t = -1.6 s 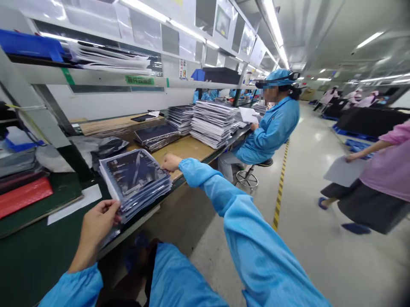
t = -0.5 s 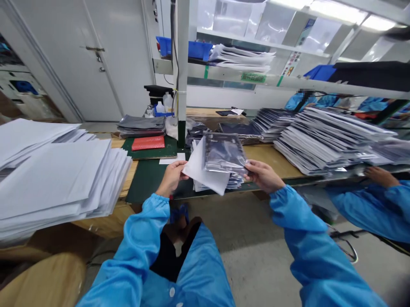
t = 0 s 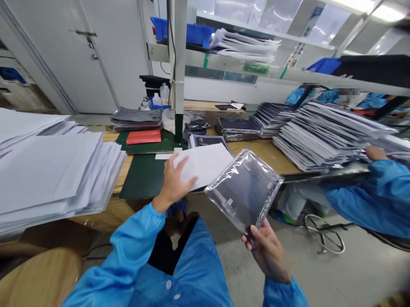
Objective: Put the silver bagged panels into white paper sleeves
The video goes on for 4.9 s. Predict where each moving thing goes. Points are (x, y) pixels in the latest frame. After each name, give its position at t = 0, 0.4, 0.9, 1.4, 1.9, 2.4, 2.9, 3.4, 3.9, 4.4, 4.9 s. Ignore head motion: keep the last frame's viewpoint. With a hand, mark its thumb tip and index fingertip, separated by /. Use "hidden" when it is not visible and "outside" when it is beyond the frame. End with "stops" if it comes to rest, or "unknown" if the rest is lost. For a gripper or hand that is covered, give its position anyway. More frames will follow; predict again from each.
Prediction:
silver bagged panel: (245, 191) (235, 217) (235, 264) (234, 265) (236, 257) (238, 257) (231, 235) (231, 202) (228, 189) (220, 172) (217, 158)
white paper sleeve: (204, 165) (204, 165) (213, 164) (217, 168) (215, 168) (215, 167) (214, 170) (208, 171) (202, 163) (210, 115) (225, 121)
left hand: (192, 172)/(185, 156) (189, 184)/(194, 183) (200, 177)/(203, 177) (203, 178)/(204, 181) (200, 185)/(208, 182) (198, 186)/(208, 181) (190, 188)/(172, 174) (192, 200)/(187, 193) (198, 210)/(198, 205) (176, 163)/(173, 160) (193, 141)/(192, 137)
right hand: (249, 224)/(250, 213) (247, 263)/(244, 240) outside/(249, 267) outside/(250, 272) outside/(251, 266) outside/(254, 271) (253, 287)/(242, 253) (238, 236)/(236, 227) (230, 219)/(231, 213) (227, 193)/(230, 186) (252, 149)/(250, 149)

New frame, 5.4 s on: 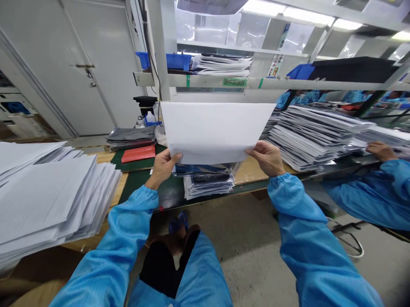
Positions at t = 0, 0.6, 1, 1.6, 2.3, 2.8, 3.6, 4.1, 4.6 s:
white paper sleeve: (216, 133) (215, 149) (213, 165) (208, 184) (198, 172) (14, 183) (50, 191) stops
silver bagged panel: (200, 154) (200, 154) (200, 154) (200, 154) (200, 154) (200, 154) (200, 154) (207, 164) (209, 160)
left hand: (182, 155)/(182, 151) (184, 165)/(183, 162) (186, 179)/(185, 175) (179, 170)/(177, 173) (180, 177)/(182, 180) (55, 195)/(62, 201) (93, 229)/(57, 227) (189, 186)/(187, 185) unknown
right hand: (246, 151)/(248, 146) (237, 166)/(236, 161) (232, 177)/(233, 176) (234, 170)/(236, 168) (228, 179)/(234, 184) (225, 187)/(224, 186) (228, 173)/(233, 177) (225, 170)/(229, 167) (223, 167)/(228, 168)

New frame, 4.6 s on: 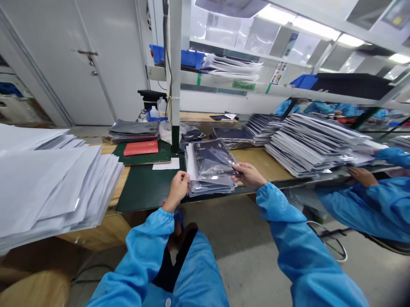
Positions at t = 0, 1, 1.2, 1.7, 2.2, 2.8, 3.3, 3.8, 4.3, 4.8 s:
silver bagged panel: (215, 159) (251, 211) (249, 220) (234, 255) (240, 232) (236, 202) (252, 196) (234, 185) (218, 174) (220, 171)
white paper sleeve: hidden (201, 159) (200, 158) (206, 164) (209, 172) (205, 172) (205, 164) (209, 155) (214, 145) (220, 142)
right hand: (228, 167)/(233, 169) (264, 252)/(258, 237) (264, 261)/(254, 242) (262, 292)/(244, 258) (250, 264)/(241, 249) (233, 223)/(232, 221) (231, 215)/(227, 209) (253, 172)/(261, 164) (249, 161)/(247, 156) (249, 157)/(248, 152)

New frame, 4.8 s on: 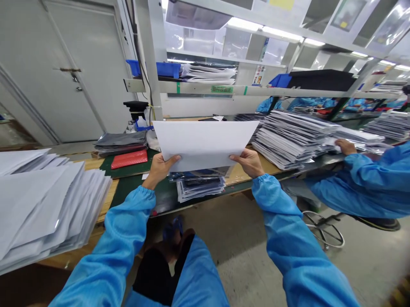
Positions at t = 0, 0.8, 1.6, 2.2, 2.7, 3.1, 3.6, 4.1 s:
white paper sleeve: (204, 145) (201, 161) (200, 169) (144, 165) (22, 195) stops
silver bagged panel: (187, 157) (187, 157) (187, 157) (187, 157) (187, 157) (187, 157) (201, 167) (198, 167)
left hand: (180, 157)/(178, 155) (181, 175)/(181, 172) (177, 174)/(176, 181) (121, 190)/(134, 190) (51, 227)/(60, 212) (178, 195)/(179, 195) (183, 189)/(180, 186) (183, 185)/(181, 187)
right hand: (230, 156)/(229, 151) (222, 170)/(220, 170) (221, 179)/(223, 178) unknown

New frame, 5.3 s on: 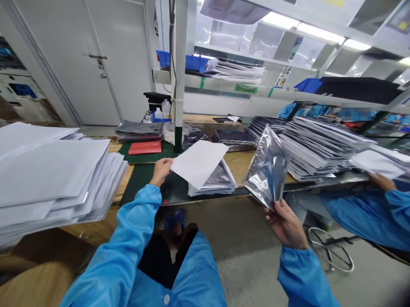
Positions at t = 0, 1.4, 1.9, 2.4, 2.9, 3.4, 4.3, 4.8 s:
silver bagged panel: (268, 168) (246, 236) (239, 243) (229, 228) (227, 200) (235, 198) (210, 172) (211, 175)
white paper sleeve: (199, 162) (207, 169) (207, 170) (201, 172) (195, 172) (203, 165) (211, 142) (215, 147)
left hand: (174, 160)/(174, 161) (201, 179)/(202, 182) (200, 183)/(203, 183) (194, 192)/(199, 189) (197, 201)/(196, 198) (213, 219)/(207, 211) (191, 159)/(189, 155) (195, 162)/(192, 159)
right hand: (274, 204)/(271, 198) (271, 287)/(258, 264) (269, 289)/(254, 265) (258, 271)/(243, 252) (238, 228)/(231, 223) (232, 223)/(228, 217) (247, 161)/(246, 157) (245, 167)/(244, 163)

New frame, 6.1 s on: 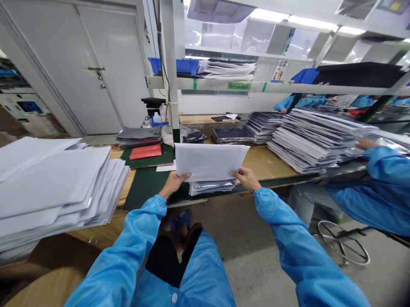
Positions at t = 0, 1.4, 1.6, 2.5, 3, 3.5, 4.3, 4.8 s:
white paper sleeve: (210, 162) (48, 179) stops
silver bagged panel: (208, 168) (208, 168) (208, 168) (208, 168) (208, 168) (206, 168) (201, 168) (239, 163)
left hand: (191, 173)/(190, 172) (67, 188)/(69, 192) (102, 201)/(91, 197) (199, 187)/(194, 186) (199, 186)/(193, 185) (195, 185)/(193, 183) (189, 180)/(189, 180) unknown

